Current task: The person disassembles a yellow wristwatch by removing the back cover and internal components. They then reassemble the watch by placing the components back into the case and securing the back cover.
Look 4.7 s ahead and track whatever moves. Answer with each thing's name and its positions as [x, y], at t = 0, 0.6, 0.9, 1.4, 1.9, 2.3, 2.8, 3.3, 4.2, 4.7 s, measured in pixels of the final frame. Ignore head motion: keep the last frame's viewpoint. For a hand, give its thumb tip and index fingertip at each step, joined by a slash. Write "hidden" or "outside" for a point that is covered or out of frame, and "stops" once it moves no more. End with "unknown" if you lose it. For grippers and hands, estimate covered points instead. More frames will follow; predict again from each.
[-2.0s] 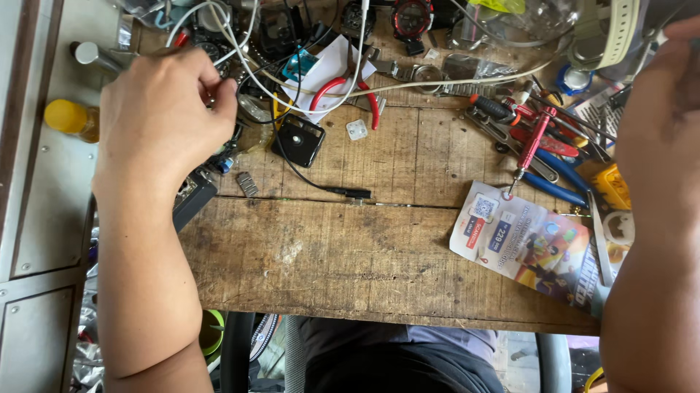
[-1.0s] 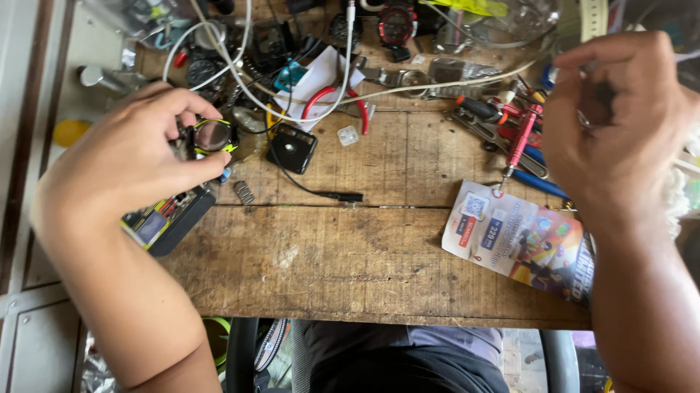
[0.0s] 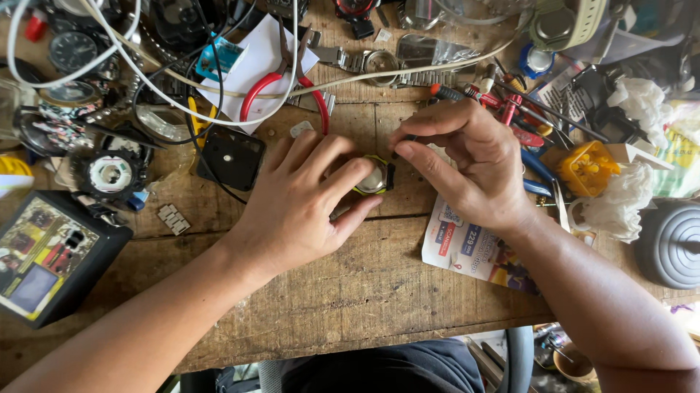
small black precision screwdriver: [409, 140] [406, 146] [401, 152] [391, 163] [390, 161] [389, 160] [387, 158] [401, 149] stops
right hand: [405, 152]/[414, 130] [405, 153]/[419, 137] [400, 165]/[410, 151] [406, 164]/[402, 151] [392, 181]/[397, 157] [392, 172]/[393, 153] [393, 164]/[389, 146] [398, 159]/[392, 140] [401, 160]/[397, 136] [401, 158]/[408, 136]

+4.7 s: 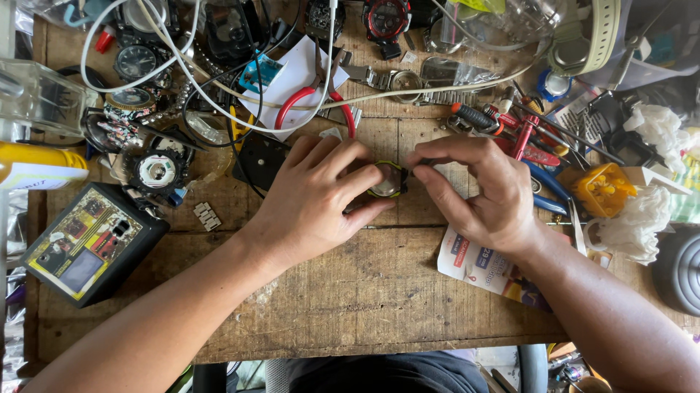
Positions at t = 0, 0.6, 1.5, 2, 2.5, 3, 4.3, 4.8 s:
small black precision screwdriver: [424, 163] [413, 173] [399, 181] [406, 184] [411, 181] [410, 181] hidden hidden
right hand: [421, 169]/[428, 148] [409, 180]/[415, 159] [411, 194]/[403, 170] [414, 189]/[396, 171] [404, 196]/[407, 173] [405, 191]/[400, 172] [406, 194]/[399, 167] [409, 200]/[399, 173]

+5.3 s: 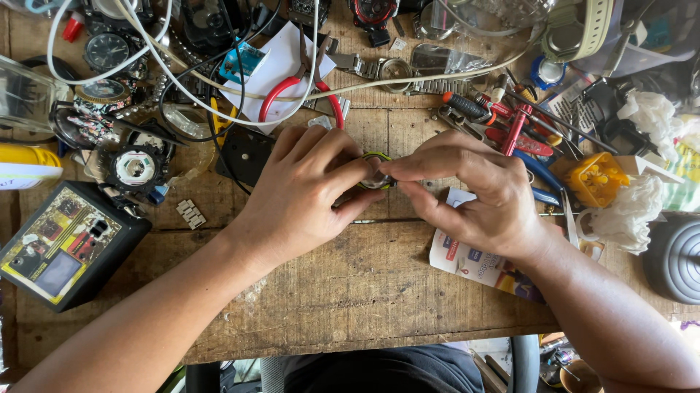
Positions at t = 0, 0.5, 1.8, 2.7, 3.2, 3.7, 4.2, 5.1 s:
small black precision screwdriver: hidden hidden [390, 181] [419, 182] [420, 184] [441, 162] [431, 162] [409, 161]
right hand: [401, 191]/[398, 169] [411, 177]/[391, 168] [399, 190]/[400, 177] [399, 189]/[397, 174] [389, 186]/[399, 177] [409, 161]/[415, 149] [449, 142]/[418, 124] [414, 159]/[425, 140]

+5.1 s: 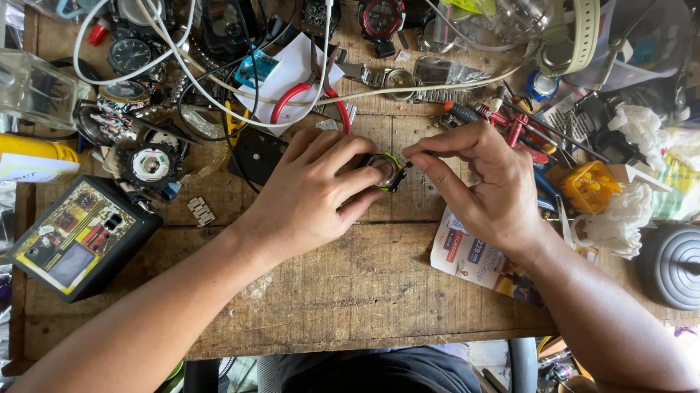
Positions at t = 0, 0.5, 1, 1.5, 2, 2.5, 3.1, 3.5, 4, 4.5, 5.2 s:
small black precision screwdriver: [412, 163] [411, 162] [418, 157] [407, 167] [416, 159] [425, 151] [421, 157] [416, 160] [411, 161] [412, 169] [401, 165]
left hand: [380, 193]/[379, 177] [380, 192]/[377, 179] [381, 192]/[380, 175] [376, 189]/[386, 169] [373, 187]/[388, 169] [362, 191]/[383, 170] [366, 187]/[386, 166] [371, 183]/[385, 169] stops
right hand: [417, 161]/[428, 143] [416, 163]/[424, 142] [420, 164]/[411, 147] [407, 174]/[404, 154] [403, 181]/[394, 154] [426, 161]/[421, 135] [422, 159]/[418, 146] [418, 163]/[417, 149] [415, 163]/[415, 149] [400, 178]/[403, 159] [405, 172]/[400, 152]

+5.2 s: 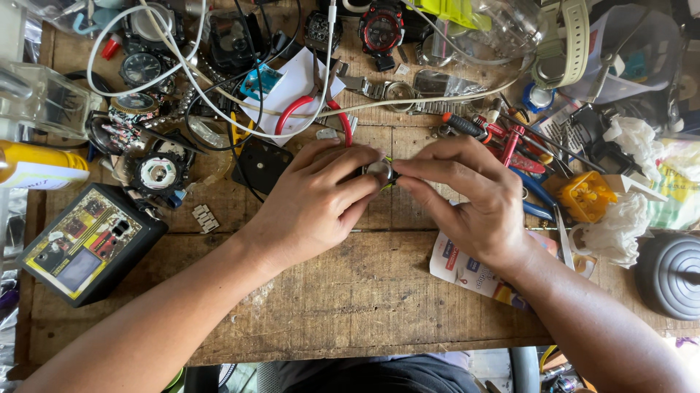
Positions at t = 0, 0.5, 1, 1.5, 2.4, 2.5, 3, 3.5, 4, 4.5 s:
right hand: [404, 182]/[400, 163] [403, 183]/[403, 165] [399, 186]/[399, 169] [403, 185]/[399, 167] [405, 183]/[406, 171] [399, 187]/[405, 176] [402, 183]/[404, 172] [405, 186]/[406, 170] [403, 191]/[407, 174] [399, 194]/[403, 170]

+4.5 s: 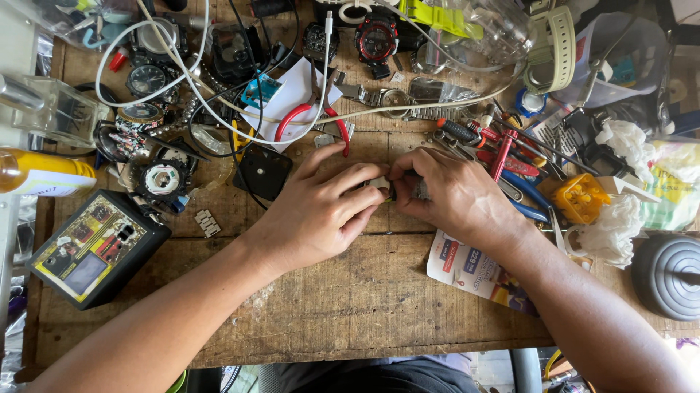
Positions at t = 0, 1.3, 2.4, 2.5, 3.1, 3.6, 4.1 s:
right hand: [396, 198]/[399, 174] [409, 179]/[418, 168] [396, 207]/[402, 187] [394, 210]/[402, 189] [393, 203]/[403, 187] [398, 202]/[404, 183] [399, 205]/[403, 194]

